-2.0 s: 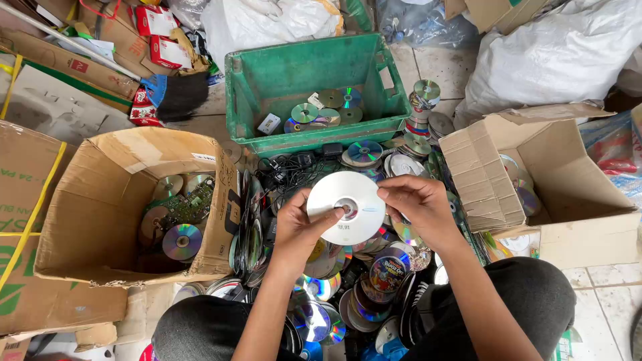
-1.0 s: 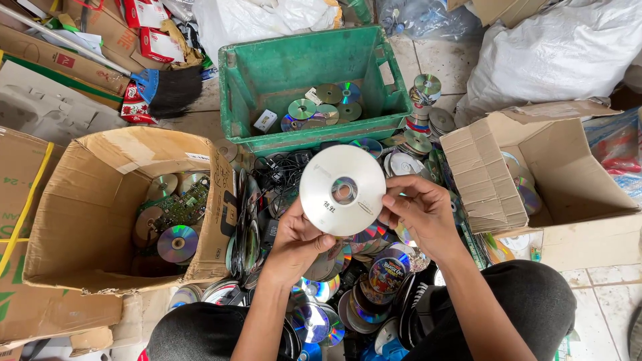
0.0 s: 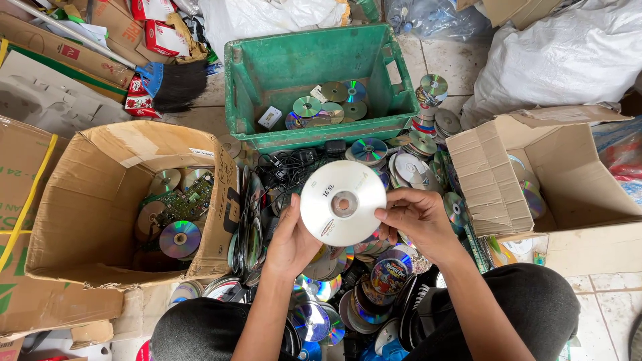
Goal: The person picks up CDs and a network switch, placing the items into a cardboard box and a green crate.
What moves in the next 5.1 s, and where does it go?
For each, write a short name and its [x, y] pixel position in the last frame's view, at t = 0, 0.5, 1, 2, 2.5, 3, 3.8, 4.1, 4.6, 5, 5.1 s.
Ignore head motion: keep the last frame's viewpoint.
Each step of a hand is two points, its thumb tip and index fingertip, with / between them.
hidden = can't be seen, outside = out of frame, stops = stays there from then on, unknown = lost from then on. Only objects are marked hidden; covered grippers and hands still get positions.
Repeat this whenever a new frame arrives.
silver-white CD with handwriting and small logo: [343, 204] [349, 196] [357, 202] [344, 194] [319, 195] [243, 209] [203, 236] stops
left hand: [294, 191]/[325, 190] [303, 189]/[319, 207] [325, 211]/[319, 180] [319, 210]/[321, 217] [286, 218]/[271, 190] [178, 252]/[149, 230] [144, 252]/[148, 241] [161, 239]/[167, 236] [290, 201]/[293, 196] [390, 204]/[395, 198] [412, 209]/[418, 204]
right hand: [377, 215]/[374, 208] [386, 206]/[381, 197] [390, 198]/[386, 183] [373, 193]/[378, 173] [333, 197]/[339, 180] [216, 210]/[213, 191] [170, 213]/[167, 212] [178, 217]/[184, 223] [304, 183]/[303, 191] [417, 193]/[413, 203] [440, 198]/[434, 206]

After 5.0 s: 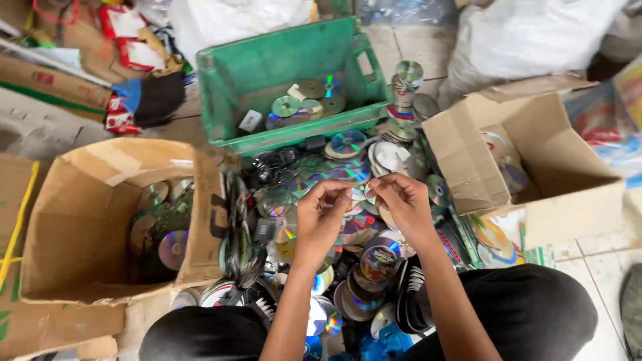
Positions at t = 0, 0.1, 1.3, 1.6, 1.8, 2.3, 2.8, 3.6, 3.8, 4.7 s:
white CD with printed paper label: [308, 205] [308, 205] [310, 207] [306, 203] [307, 207] [316, 205] [313, 178] [316, 200] stops
left hand: [347, 194]/[351, 187] [368, 196]/[374, 191] [303, 221]/[303, 216] [306, 217]/[304, 210] [308, 221]/[306, 215] [306, 216]/[301, 211] [308, 192]/[304, 177] [318, 246]/[276, 166] [320, 242]/[275, 164] [317, 247]/[269, 170]
right hand: [371, 181]/[369, 191] [394, 182]/[390, 191] [312, 203]/[312, 197] [302, 206]/[309, 192] [302, 210]/[312, 194] [321, 205]/[334, 192] [326, 184]/[327, 142] [341, 240]/[342, 158] [340, 239]/[340, 158] [342, 241]/[337, 162]

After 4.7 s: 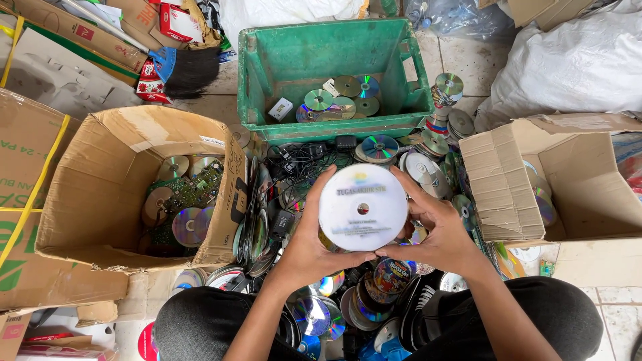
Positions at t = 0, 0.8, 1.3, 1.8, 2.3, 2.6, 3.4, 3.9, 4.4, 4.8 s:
white CD with printed paper label: [363, 209] [362, 209] [363, 209] [373, 203] [375, 206] [369, 203] [378, 219] [364, 233] [351, 187] [341, 159]
left hand: [360, 255]/[322, 166] [360, 248]/[320, 166] [366, 248]/[329, 167] [376, 243]/[341, 163] [389, 257]/[347, 165] [379, 242]/[343, 168] [379, 271]/[368, 189] [352, 231]/[381, 230] [343, 196]/[333, 181] [342, 171]/[335, 157]
right hand: [382, 252]/[393, 169] [382, 254]/[392, 172] [383, 253]/[397, 169] [392, 244]/[410, 164] [393, 260]/[404, 166] [384, 238]/[400, 162] [381, 268]/[395, 167] [353, 278]/[358, 187] [374, 219]/[385, 157] [364, 174]/[366, 151]

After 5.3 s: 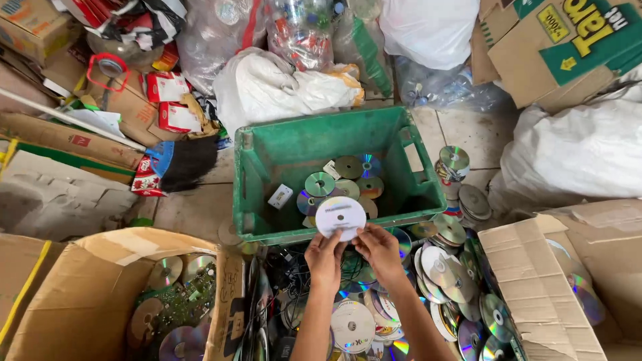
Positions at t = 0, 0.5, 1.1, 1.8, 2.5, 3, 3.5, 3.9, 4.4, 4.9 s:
white Max-Pro DVD: [352, 326] [352, 326] [352, 326] [352, 326] [352, 326] [350, 313] [351, 331] [363, 326] outside outside
left hand: [341, 232]/[333, 224] [336, 225]/[340, 223] [345, 318]/[344, 303] outside outside/[348, 349] [343, 342]/[344, 331] [344, 341]/[343, 329] [347, 341]/[321, 318] outside outside
right hand: [358, 231]/[358, 226] [358, 222]/[354, 222] [381, 297]/[381, 307] outside [363, 325]/[357, 321] [351, 320]/[356, 297] [355, 321]/[361, 305] [372, 309]/[378, 293] outside outside

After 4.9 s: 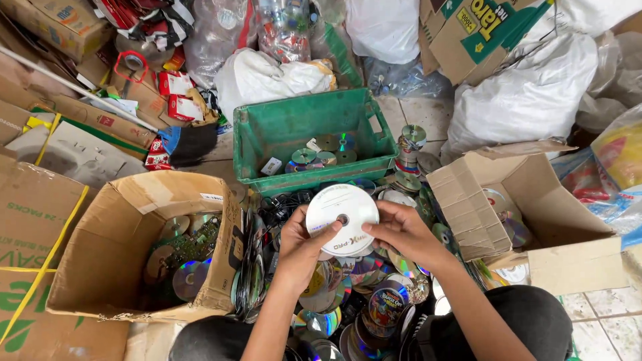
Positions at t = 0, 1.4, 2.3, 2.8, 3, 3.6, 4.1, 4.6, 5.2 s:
white Max-Pro DVD: [342, 220] [347, 240] [336, 225] [335, 224] [333, 220] [314, 175] [321, 166] [307, 166] [307, 166]
left hand: [341, 226]/[331, 211] [348, 238]/[339, 221] [332, 230]/[326, 213] [332, 230]/[324, 214] [330, 226]/[322, 208] [310, 188]/[303, 182] [315, 166]/[306, 168] [315, 168]/[315, 169] [328, 216]/[330, 214]
right hand: [365, 226]/[358, 207] [376, 223]/[371, 222] [369, 231]/[367, 226] [368, 228]/[366, 225] [365, 223]/[362, 222] [334, 175]/[332, 179] [338, 167]/[337, 170] [337, 164]/[332, 166] [345, 210]/[341, 209]

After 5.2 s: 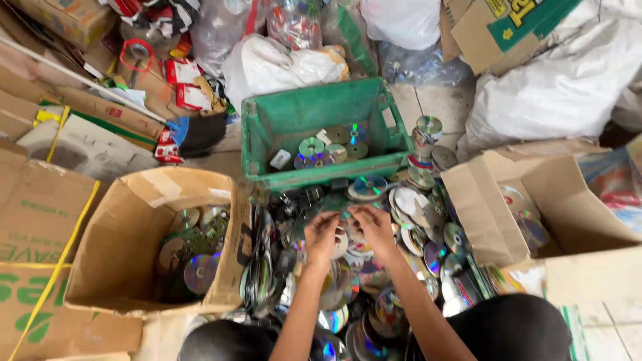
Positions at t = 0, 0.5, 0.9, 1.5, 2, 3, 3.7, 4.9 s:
silver CD with handwritten numbers: [337, 243] [337, 243] [337, 243] [337, 243] [330, 244] [337, 190] [345, 202] [342, 208]
left hand: [337, 217]/[339, 214] [333, 253]/[331, 248] [322, 251]/[320, 248] [329, 263]/[326, 255] [337, 263]/[328, 261] [322, 208]/[306, 189] [347, 241]/[316, 172] [343, 244]/[313, 179]
right hand: [354, 212]/[350, 210] [363, 249]/[364, 249] [351, 249]/[353, 248] [342, 235]/[340, 229] [329, 242]/[333, 226] [355, 198]/[360, 170] [364, 237]/[369, 170] [364, 239]/[366, 176]

